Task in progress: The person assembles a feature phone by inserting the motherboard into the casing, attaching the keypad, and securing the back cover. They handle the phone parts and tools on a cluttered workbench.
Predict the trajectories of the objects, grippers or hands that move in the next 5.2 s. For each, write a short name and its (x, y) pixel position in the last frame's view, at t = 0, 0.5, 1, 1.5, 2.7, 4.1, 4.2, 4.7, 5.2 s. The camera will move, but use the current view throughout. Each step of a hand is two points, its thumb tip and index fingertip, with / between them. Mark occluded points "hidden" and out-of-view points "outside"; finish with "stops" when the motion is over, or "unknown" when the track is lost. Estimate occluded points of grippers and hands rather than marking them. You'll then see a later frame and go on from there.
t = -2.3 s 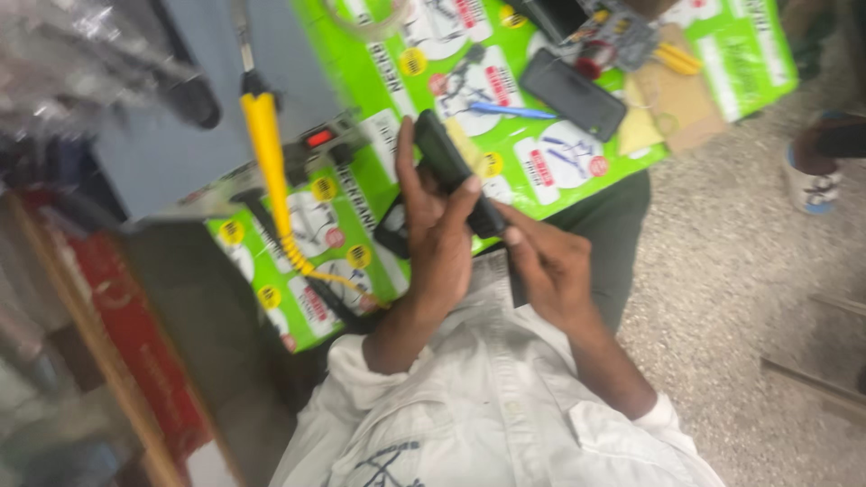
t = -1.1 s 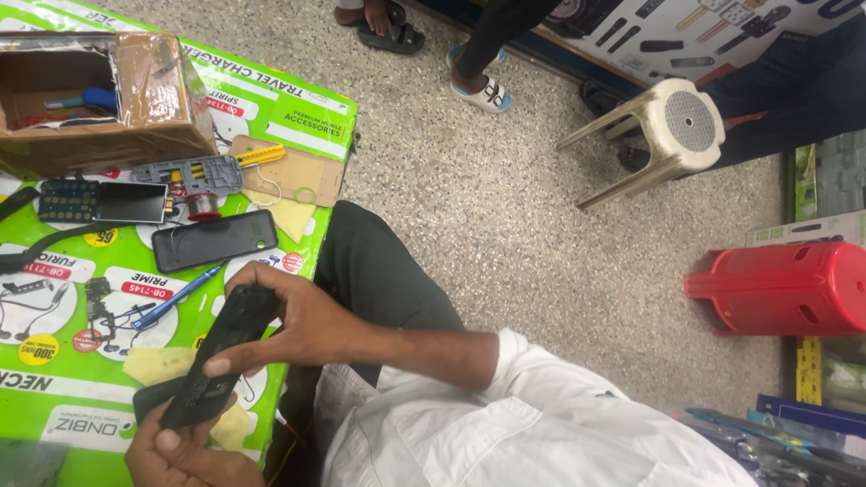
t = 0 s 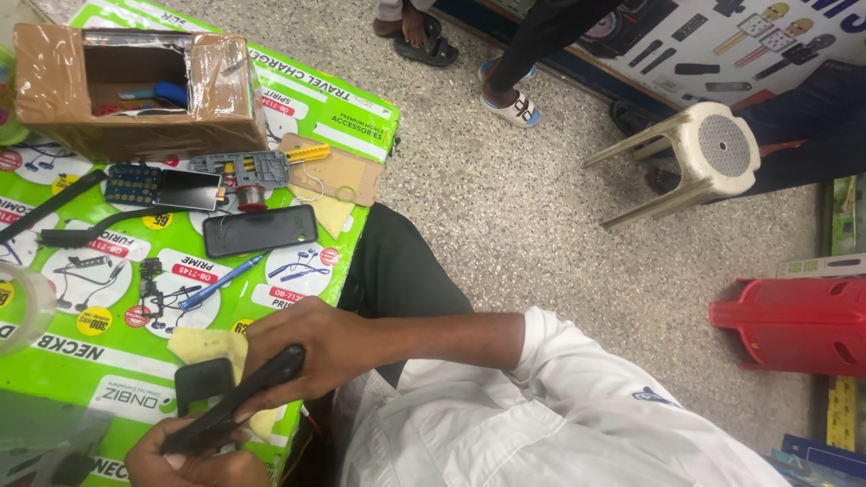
black front casing with screen window and keypad holes: (233, 402) (227, 386) (233, 376) (247, 385) (248, 353) (307, 311) (306, 314) (306, 324) (315, 334)
blue phone motherboard: hidden (216, 398) (220, 389) (234, 395) (234, 364) (314, 313) (312, 316) (313, 326) (324, 335)
thin black inner phone frame: (233, 405) (227, 388) (233, 377) (247, 386) (248, 355) (309, 313) (308, 316) (308, 326) (319, 336)
left hand: (193, 437)/(183, 431) (168, 398)/(188, 386) (164, 422)/(167, 400) (175, 426)/(177, 408) (177, 412)/(190, 372) (238, 363)/(250, 334) (236, 363)/(251, 336) (234, 375)/(248, 347) (257, 408)/(248, 373)
right hand: (255, 414)/(251, 392) (246, 382)/(236, 362) (256, 392)/(245, 359) (265, 397)/(268, 372) (266, 344)/(259, 326) (329, 311)/(319, 296) (328, 317)/(318, 304) (326, 327)/(316, 307) (335, 335)/(330, 316)

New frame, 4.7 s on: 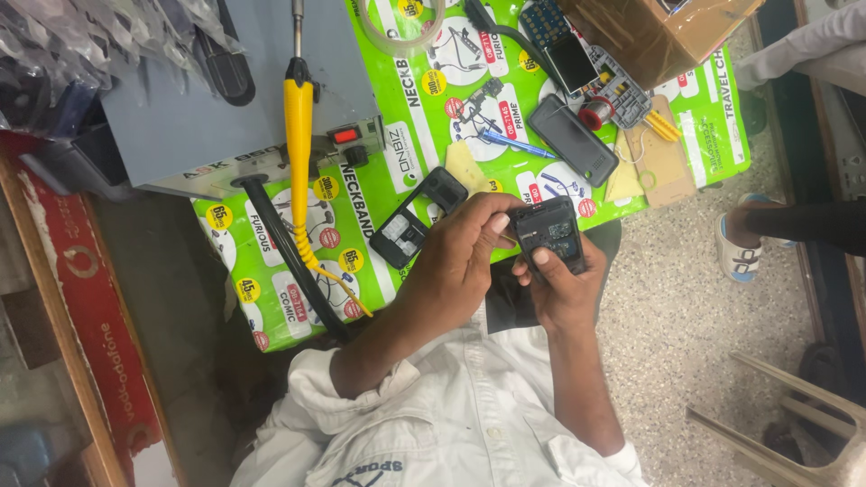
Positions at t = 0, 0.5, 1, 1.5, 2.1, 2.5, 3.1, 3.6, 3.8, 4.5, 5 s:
black front casing with screen window and keypad holes: (548, 234) (547, 247) (541, 234) (517, 209) (506, 220) (507, 222) (507, 218) (503, 222) (508, 226) (482, 212) (487, 213)
thin black inner phone frame: (548, 237) (549, 251) (543, 236) (515, 212) (502, 226) (502, 230) (505, 225) (498, 230) (503, 230) (474, 208) (478, 208)
left hand: (502, 214)/(520, 206) (486, 250)/(516, 224) (489, 235)/(507, 209) (532, 234)/(497, 163) (511, 240)/(493, 185) (515, 240)/(489, 193) (521, 250)/(488, 201) (521, 242)/(480, 204) (520, 237)/(488, 206) (494, 194)/(475, 152) (488, 199)/(467, 148)
right hand: (539, 249)/(539, 228) (537, 261)/(539, 244) (546, 254)/(537, 231) (535, 252)/(532, 221) (544, 227)/(521, 212) (541, 222)/(517, 211) (538, 204)/(513, 197) (539, 231)/(524, 197) (535, 232)/(526, 205) (559, 209)/(534, 189) (495, 274)/(500, 218)

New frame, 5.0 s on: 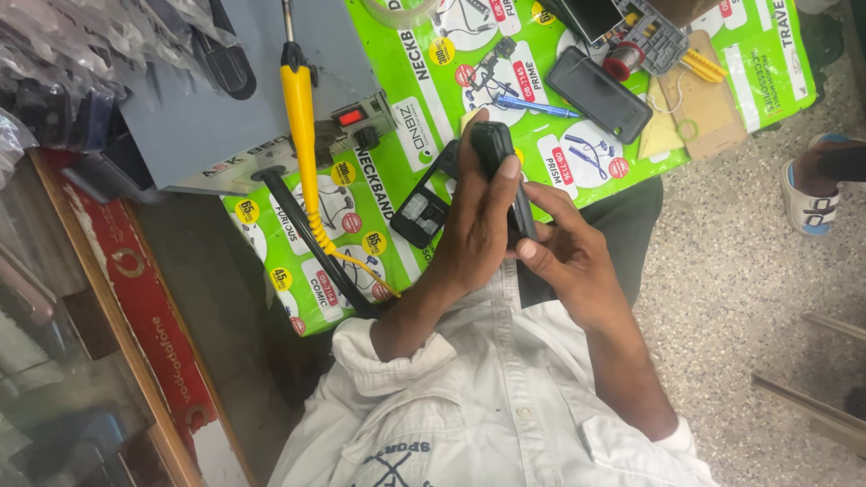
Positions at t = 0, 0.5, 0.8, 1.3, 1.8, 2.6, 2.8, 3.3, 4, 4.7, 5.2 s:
black front casing with screen window and keypad holes: (506, 183) (518, 189) (516, 192) (538, 167) (546, 141) (563, 126) stops
blue phone motherboard: hidden hidden hidden (497, 185) (496, 185) (504, 206) (636, 145) (603, 155) (609, 111) (584, 76) (517, 40)
thin black inner phone frame: (497, 179) (506, 186) (496, 176) (465, 146) (465, 159) (485, 166) (465, 147) (476, 132) (470, 130) (441, 65) (441, 65)
black front housing with keypad grid: (428, 200) (428, 200) (428, 200) (428, 200) (428, 200) (428, 200) (428, 200) (428, 200) (428, 200) (455, 190) (451, 202)
black rear housing with battery opening: (428, 200) (428, 200) (428, 200) (428, 200) (428, 200) (428, 200) (428, 200) (428, 200) (428, 200) (455, 190) (451, 199)
left hand: (504, 167)/(481, 116) (502, 160)/(496, 127) (507, 172)/(496, 140) (461, 140)/(475, 119) (470, 155)/(477, 118) (484, 161)/(458, 100) (490, 128)/(430, 79) (481, 206)/(453, 158) (471, 198)/(454, 164) (467, 198)/(426, 140) (482, 181)/(418, 129)
right hand: (520, 245)/(521, 187) (515, 255)/(532, 190) (514, 252)/(537, 180) (551, 200)/(551, 160) (541, 191)/(566, 133) (540, 231)/(551, 191) (637, 193)/(640, 164) (648, 182)/(615, 160) (630, 140)/(635, 115) (603, 95)/(609, 73) (547, 165)/(538, 146)

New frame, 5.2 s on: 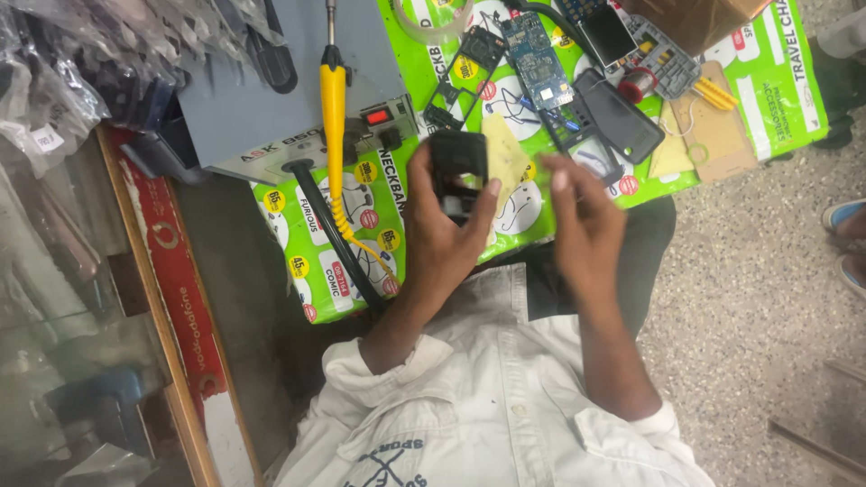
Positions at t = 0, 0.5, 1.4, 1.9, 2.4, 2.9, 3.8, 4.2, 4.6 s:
black front housing with keypad grid: (459, 179) (473, 183) (488, 193) (489, 180) (490, 168) (470, 155) (457, 157) (462, 167) (496, 134)
black rear housing with battery opening: (459, 176) (473, 183) (488, 191) (489, 177) (490, 165) (470, 152) (460, 157) (462, 167) (496, 134)
left hand: (495, 187)/(438, 133) (495, 178)/(427, 137) (501, 181)/(456, 169) (509, 166)/(485, 152) (523, 174)/(494, 149) (488, 164)/(475, 143) (463, 138)/(457, 139) (449, 141)/(477, 137) (466, 140)/(519, 131)
right hand: (558, 177)/(551, 159) (539, 218)/(527, 201) (540, 229)/(531, 195) (528, 201)/(520, 180) (521, 185)/(519, 172) (503, 181)/(501, 145) (492, 192)/(490, 172) (459, 225)/(482, 208) (480, 198)/(488, 182)

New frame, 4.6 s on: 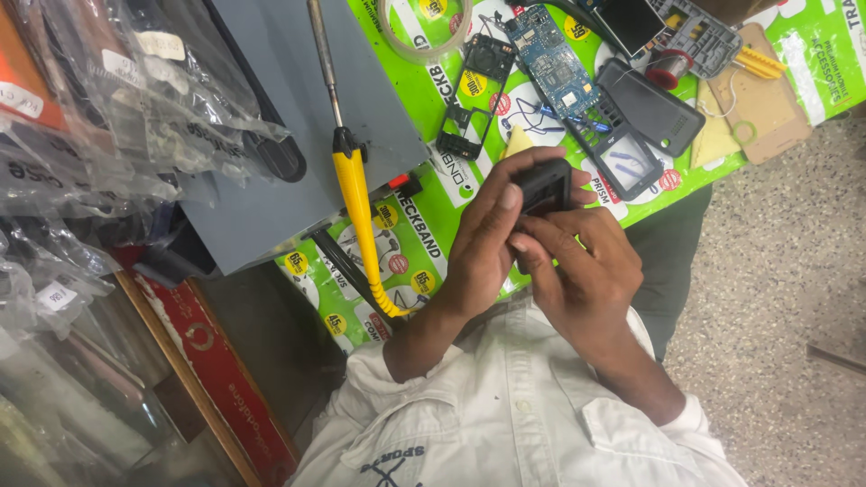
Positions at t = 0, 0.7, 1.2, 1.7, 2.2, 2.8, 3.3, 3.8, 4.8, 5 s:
black front housing with keypad grid: (541, 192) (514, 204) (495, 233) (486, 220) (506, 221) (519, 221) (568, 202) (549, 211) (567, 221) (573, 223)
black rear housing with battery opening: (541, 192) (515, 204) (497, 233) (488, 220) (507, 221) (520, 222) (571, 199) (555, 205) (572, 216) (578, 218)
left hand: (501, 189)/(552, 160) (528, 210)/(501, 154) (464, 212)/(437, 200) (470, 206)/(445, 204) (500, 211)/(471, 202) (539, 212)/(521, 176) (575, 227)/(557, 173) (566, 225)/(549, 187) (577, 241)/(560, 184) (569, 230)/(559, 212)
right hand: (519, 237)/(527, 223) (523, 268)/(528, 226) (580, 271)/(548, 242) (539, 253)/(560, 225) (566, 252)/(557, 215) (537, 246)/(531, 221) (639, 176)/(635, 160) (608, 191)/(598, 172) (622, 208)/(588, 184) (627, 210)/(594, 185)

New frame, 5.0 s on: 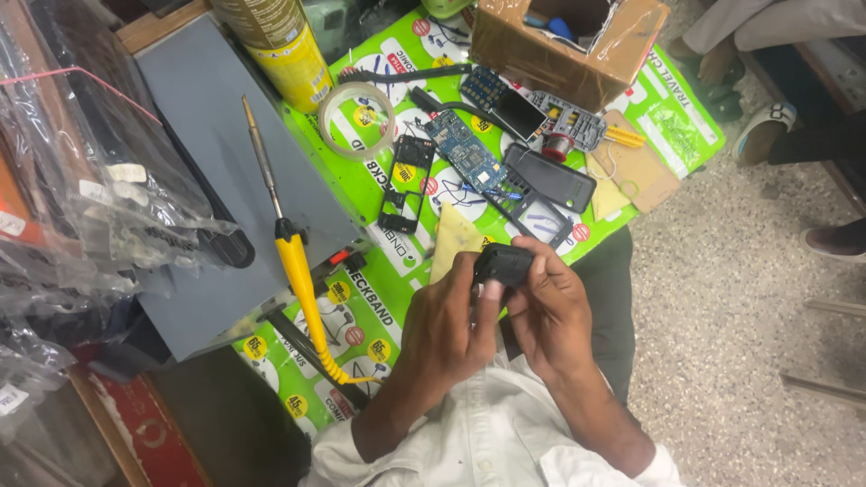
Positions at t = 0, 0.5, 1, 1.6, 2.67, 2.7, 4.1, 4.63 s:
black front casing with screen window and keypad holes: (530, 211) (530, 211) (530, 211) (530, 211) (537, 213) (538, 212) (554, 214) (533, 243)
black front housing with keypad grid: (501, 277) (477, 295) (455, 263) (435, 257) (446, 267) (452, 266) (431, 240) (395, 267)
black rear housing with battery opening: (503, 272) (521, 326) (504, 265) (622, 195) (619, 161) stops
left hand: (494, 282)/(486, 269) (451, 251)/(472, 275) (497, 272)/(456, 260) (461, 265)/(435, 263) (447, 256)/(452, 238) (451, 256)/(455, 236) (454, 261)/(439, 236) (491, 279)/(480, 218)
right hand: (544, 260)/(516, 243) (535, 258)/(508, 233) (531, 203)/(479, 204) (623, 188)/(626, 154) (541, 242)/(566, 202) (545, 242)/(571, 203) (563, 250)/(588, 215) (551, 268)/(567, 210)

